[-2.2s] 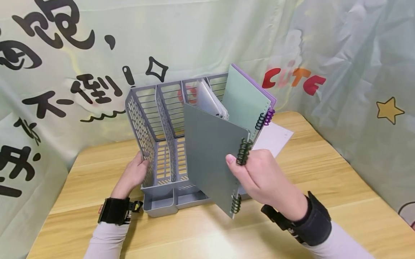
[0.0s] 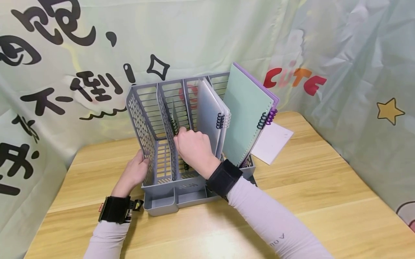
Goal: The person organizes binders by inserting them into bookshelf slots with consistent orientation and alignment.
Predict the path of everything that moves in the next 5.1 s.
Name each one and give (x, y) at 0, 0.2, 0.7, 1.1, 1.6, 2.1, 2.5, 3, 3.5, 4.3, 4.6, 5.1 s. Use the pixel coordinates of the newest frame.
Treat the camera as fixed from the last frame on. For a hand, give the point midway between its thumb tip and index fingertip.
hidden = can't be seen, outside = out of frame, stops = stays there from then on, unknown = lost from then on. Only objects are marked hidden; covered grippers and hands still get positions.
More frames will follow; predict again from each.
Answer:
dark green ring notebook: (176, 126) (176, 126) (176, 132) (178, 132) (183, 132) (186, 131) (187, 132) (187, 129) (189, 130) (188, 134) stops
right hand: (183, 139) (183, 143) (183, 150) (184, 145) (188, 143) (190, 143) (188, 147) (192, 144) (194, 144) (191, 150) (192, 151) (200, 150)

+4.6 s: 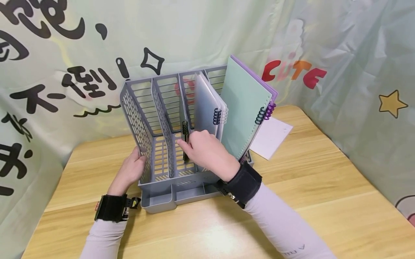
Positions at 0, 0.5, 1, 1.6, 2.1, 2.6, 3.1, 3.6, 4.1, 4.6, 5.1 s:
pink and white ring notebook: (268, 136) (268, 136) (268, 136) (268, 136) (268, 136) (268, 136) (268, 136) (271, 135) (270, 137) (276, 144) (276, 146)
right hand: (189, 148) (197, 148) (207, 149) (235, 145) (253, 149) (264, 150) (275, 142) (276, 145) (283, 146) (294, 147) (295, 146)

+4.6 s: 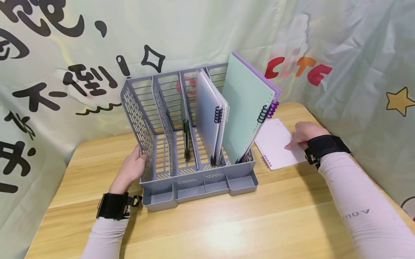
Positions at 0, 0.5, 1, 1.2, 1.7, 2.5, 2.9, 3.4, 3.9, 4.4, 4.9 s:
pink and white ring notebook: (278, 144) (278, 146) (279, 147) (278, 148) (274, 145) (277, 149) (277, 148) (279, 147) (286, 147) (294, 143) (308, 139)
right hand: (297, 146) (298, 145) (296, 148) (293, 149) (285, 143) (283, 143) (286, 142) (289, 142) (293, 143) (300, 143) (310, 142)

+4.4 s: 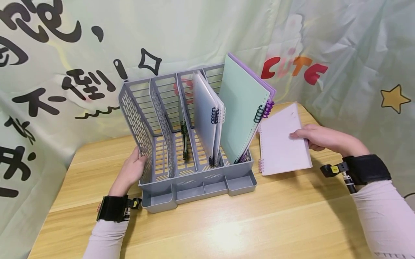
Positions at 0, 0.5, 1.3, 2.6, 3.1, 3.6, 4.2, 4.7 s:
pink and white ring notebook: (283, 142) (291, 136) (310, 130) (319, 113) (262, 105) (228, 111) (217, 103) (215, 104)
left hand: (146, 149) (147, 150) (142, 144) (171, 146) (185, 153) (187, 162) (179, 162) (178, 164)
right hand: (297, 142) (307, 141) (329, 138) (335, 129) (276, 125) (244, 130) (238, 127) (263, 121)

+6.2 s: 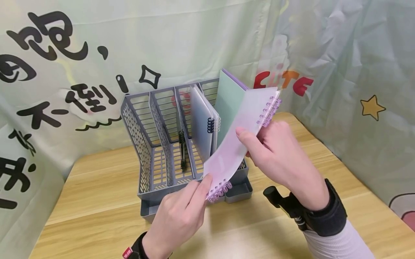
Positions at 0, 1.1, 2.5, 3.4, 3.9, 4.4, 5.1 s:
pink and white ring notebook: (239, 142) (238, 137) (248, 134) (227, 155) (207, 164) (201, 172) (190, 176)
left hand: (209, 186) (218, 185) (203, 175) (184, 166) (161, 168) (155, 170) (169, 169)
right hand: (243, 139) (255, 147) (255, 153) (248, 171) (254, 170) (256, 189) (233, 202)

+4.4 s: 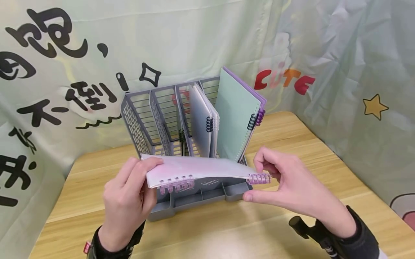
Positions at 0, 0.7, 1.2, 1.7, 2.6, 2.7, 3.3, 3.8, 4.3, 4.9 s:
pink and white ring notebook: (201, 171) (190, 176) (190, 178) (191, 178) (187, 167) (187, 165) (190, 160) (185, 150) (175, 140) (169, 135)
left hand: (155, 170) (169, 168) (178, 174) (182, 170) (150, 141) (142, 136) (122, 128) (131, 132) (138, 135) (141, 142)
right hand: (256, 189) (233, 202) (226, 199) (217, 202) (218, 197) (219, 196) (215, 190) (208, 181) (193, 169) (182, 158)

